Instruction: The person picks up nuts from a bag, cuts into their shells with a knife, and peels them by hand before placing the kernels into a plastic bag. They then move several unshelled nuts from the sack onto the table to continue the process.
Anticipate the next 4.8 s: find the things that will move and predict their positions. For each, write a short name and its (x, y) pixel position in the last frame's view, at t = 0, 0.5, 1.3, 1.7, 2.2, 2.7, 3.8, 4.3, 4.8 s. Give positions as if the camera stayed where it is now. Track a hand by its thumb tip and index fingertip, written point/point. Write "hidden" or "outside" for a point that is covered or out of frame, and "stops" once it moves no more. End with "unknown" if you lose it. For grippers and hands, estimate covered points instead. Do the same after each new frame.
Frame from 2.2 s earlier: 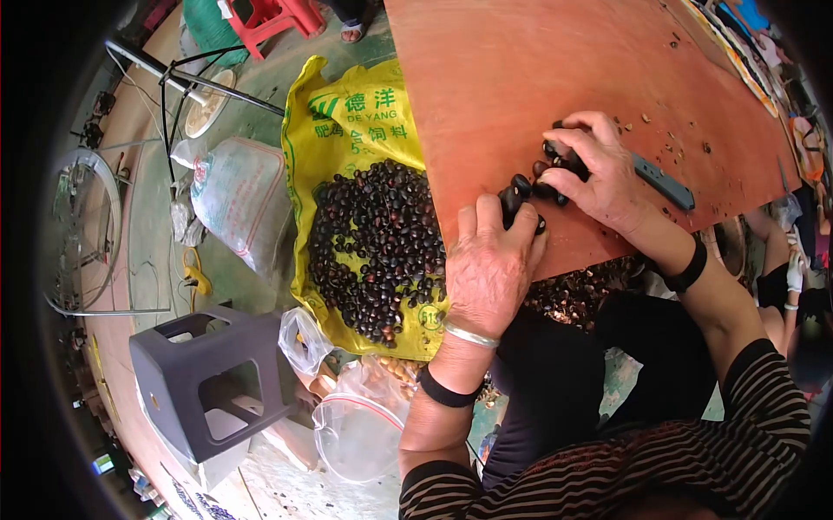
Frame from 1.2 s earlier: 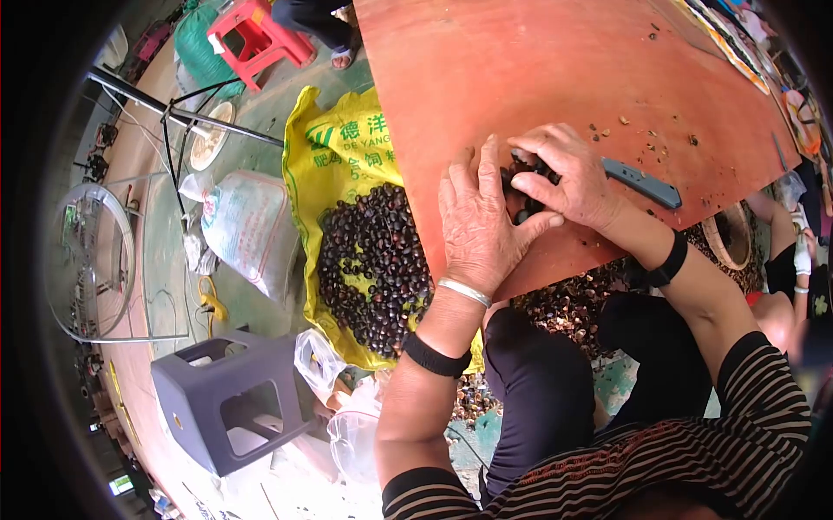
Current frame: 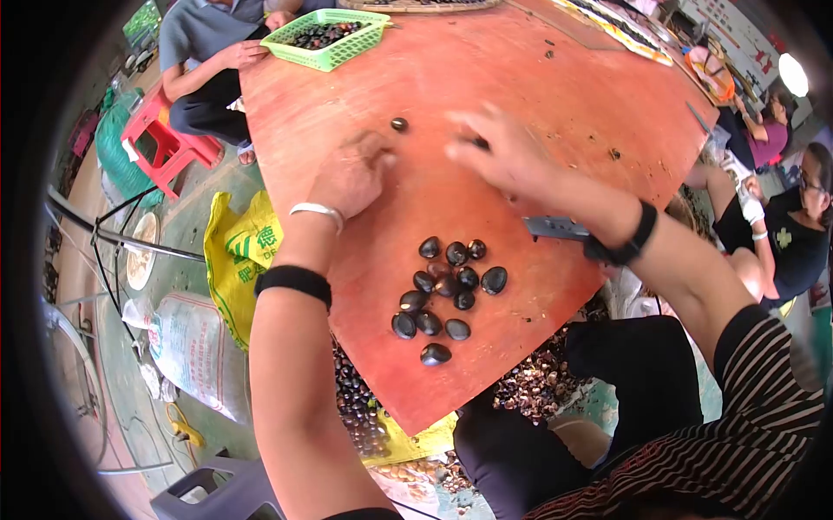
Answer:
second handful of dark nuts: hidden hidden hidden (417, 389) (406, 408) (333, 440) (381, 295) (383, 303) (383, 303)
left hand: (391, 160)/(390, 148) (261, 262)/(264, 245) (430, 391)/(415, 386) (427, 394)/(421, 389) (397, 409)/(390, 402) (338, 452)/(321, 435) (443, 297)/(382, 239) (453, 388)/(347, 250) (304, 415)/(283, 401)
right hand: (452, 147)/(448, 114) (403, 178)/(395, 164) (498, 189)/(480, 171) (597, 203)/(581, 186) (568, 207)/(552, 183) (551, 201)/(539, 177) (471, 230)/(453, 205) (469, 229)/(453, 203) (478, 219)/(456, 194)

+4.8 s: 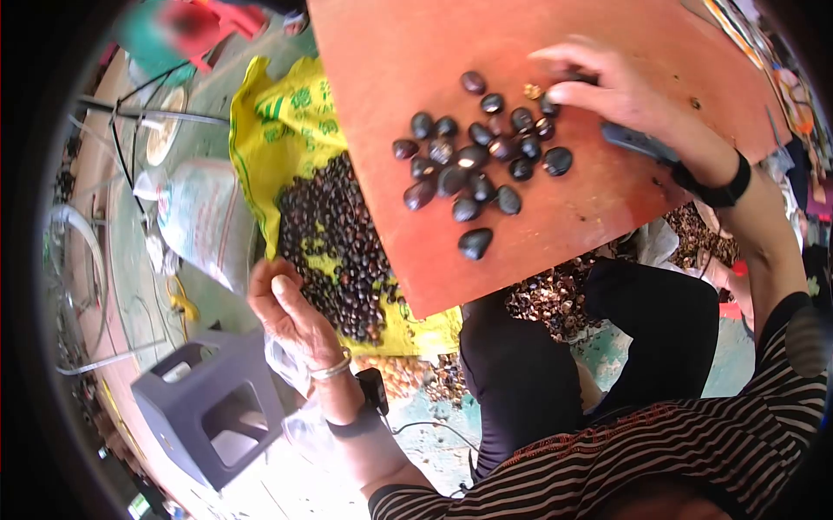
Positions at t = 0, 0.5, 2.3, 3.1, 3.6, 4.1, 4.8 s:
third handful of dark nuts: hidden (384, 248) (383, 256) (396, 235) (350, 325) (309, 232) (468, 180)
left hand: (300, 277)/(281, 260) (410, 250)/(386, 241) (387, 255)/(375, 244) (406, 237)/(397, 232) (325, 333)/(324, 315) (332, 221)/(300, 201) (521, 192)/(449, 142)
right hand: (558, 92)/(538, 62) (730, 160)/(723, 146) (724, 222)/(718, 222) (721, 221)/(716, 220) (716, 223)/(711, 222) (721, 224)/(715, 227) (670, 159)/(668, 147)

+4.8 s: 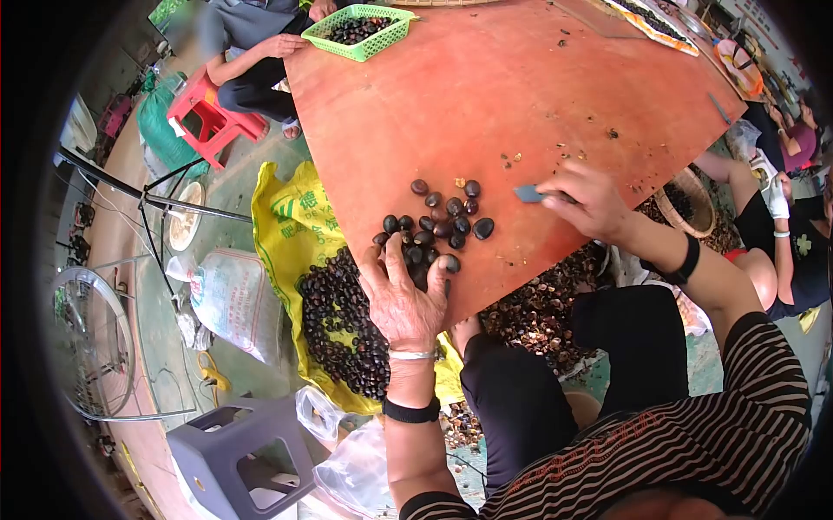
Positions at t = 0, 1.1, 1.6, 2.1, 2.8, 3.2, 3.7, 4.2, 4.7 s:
blue utility knife: (547, 195) (570, 190) (570, 190) (556, 192) (570, 210) (543, 258) (501, 282) (518, 272) (542, 253)
third handful of dark nuts: (411, 255) (425, 240) (429, 227) (423, 237) (423, 237) (423, 237) (423, 237) (423, 237) hidden
dark round nut: hidden hidden hidden (435, 287) (442, 298) (467, 294) (476, 290) (475, 295) hidden
left hand: (444, 256)/(396, 235) (467, 263)/(400, 210) (454, 238)/(411, 199) (355, 261)/(350, 231) (448, 298)/(436, 282) (469, 302)/(459, 281) (481, 299)/(469, 279) (479, 300)/(471, 284) (457, 272)/(437, 261)
right hand: (553, 200)/(551, 192) (475, 232)/(468, 184) (473, 234)/(465, 185) (559, 212)/(556, 182) (574, 226)/(567, 202) (552, 274)/(535, 251) (522, 289)/(501, 278) (537, 280)/(524, 269) (554, 267)/(540, 248)

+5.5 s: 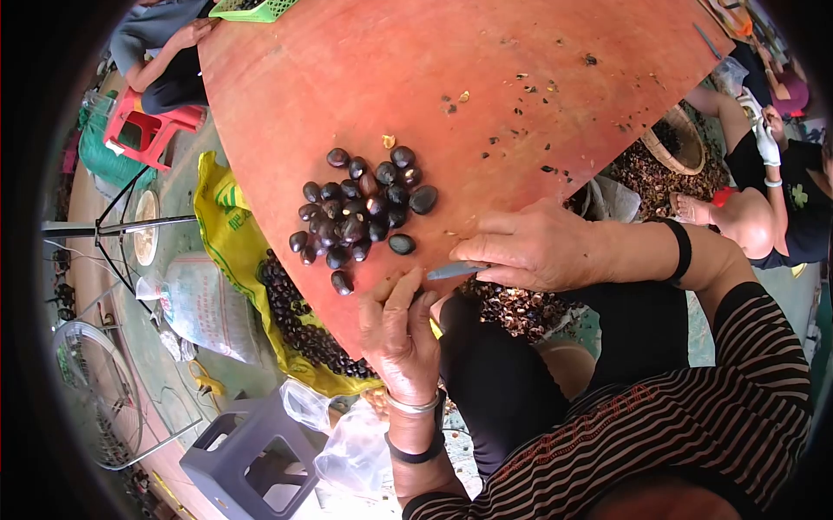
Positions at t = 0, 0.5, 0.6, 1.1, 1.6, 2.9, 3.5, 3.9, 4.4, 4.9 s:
blue utility knife: (462, 269) (444, 278) (441, 278) (470, 263) (579, 107) (563, 108) (525, 209) (511, 210) (552, 183) (522, 220)
dark teardrop-shaped nut: (419, 294) (412, 285) (411, 284) (420, 289) (501, 124) (495, 120) stops
large dark nut: (423, 199) (423, 199) (423, 199) (423, 199) hidden (436, 197) (470, 222) (475, 220) (475, 188) (475, 188)
dark oval nut: (402, 243) (402, 243) (402, 243) (402, 243) (402, 243) (402, 243) (402, 243) (402, 243) (421, 250) (440, 258)
left hand: (423, 297)/(409, 275) (413, 295)/(397, 271) (414, 293)/(398, 270) (419, 294)/(414, 275) (520, 131)/(510, 114) (452, 217)/(444, 188) (483, 231)/(463, 205) (480, 231)/(468, 208) (458, 224)/(448, 203) (444, 259)/(430, 241)
right hand: (488, 284)/(467, 255) (476, 282)/(450, 261) (473, 280)/(445, 261) (496, 266)/(472, 247) (572, 125)/(567, 108) (551, 124)/(548, 101) (544, 227)/(519, 197) (532, 220)/(507, 200) (558, 200)/(540, 173) (535, 235)/(513, 208)

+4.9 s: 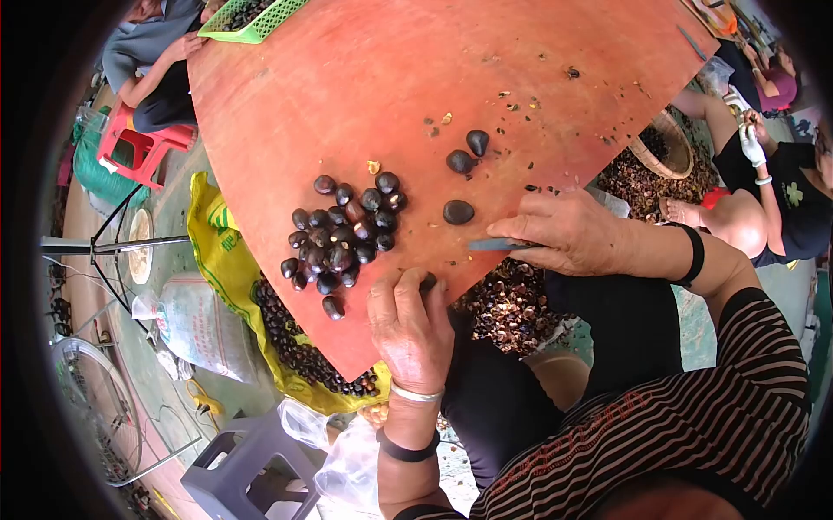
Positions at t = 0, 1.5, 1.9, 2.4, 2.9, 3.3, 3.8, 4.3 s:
blue utility knife: (505, 243) (453, 266) (457, 215) (463, 268) (450, 277) (449, 254) (447, 276) (505, 247)
large dark nut: (458, 212) (458, 212) (466, 183) stops
dark oval nut: (427, 282) (445, 237) (448, 227) (453, 215) stops
reddish-brown oval nut: (333, 307) (333, 305) (364, 318) (411, 289) (414, 283) (417, 284) (418, 284) (444, 245)
left hand: (431, 283)/(416, 266) (338, 312)/(324, 307) (374, 312)/(358, 304) (417, 296)/(399, 276) (417, 290)/(405, 274) (416, 292)/(405, 278) (416, 290)/(406, 278) (441, 254)/(433, 246)
right hand: (520, 256)/(497, 231) (481, 269)/(447, 252) (481, 224)/(439, 196) (483, 275)/(445, 241) (474, 283)/(440, 257) (474, 265)/(436, 243) (470, 277)/(437, 261) (522, 258)/(489, 237)

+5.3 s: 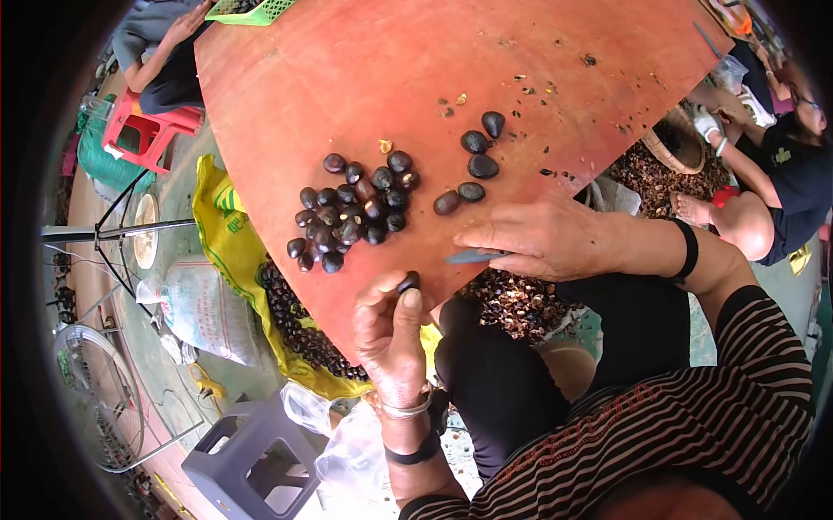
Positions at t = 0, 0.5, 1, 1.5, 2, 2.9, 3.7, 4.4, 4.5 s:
blue utility knife: (479, 255) (458, 272) (460, 267) (491, 266) (483, 268) (438, 271) (475, 275) (551, 145) (532, 146)
small dark nut: (407, 282) (423, 281) (434, 275) (438, 222) stops
dark round nut: (332, 261) (332, 261) (332, 261) (340, 273) (349, 287) (408, 277) (544, 182) stops
dark nut with pale spot: hidden hidden hidden hidden hidden hidden (352, 231) (409, 279) (425, 274)
left hand: (416, 297)/(398, 276) (430, 288)/(417, 266) (427, 284)/(425, 265) (386, 268)/(369, 249) (358, 288)/(338, 270) (412, 285)/(402, 265) (366, 240)/(347, 222) (415, 284)/(400, 265) (433, 281)/(418, 264)
right hand: (499, 266)/(466, 239) (484, 276)/(446, 253) (490, 266)/(462, 251) (517, 272)/(492, 255) (508, 278)/(478, 255) (467, 269)/(439, 255) (501, 277)/(475, 257) (535, 147)/(512, 149) (516, 139)/(499, 144)

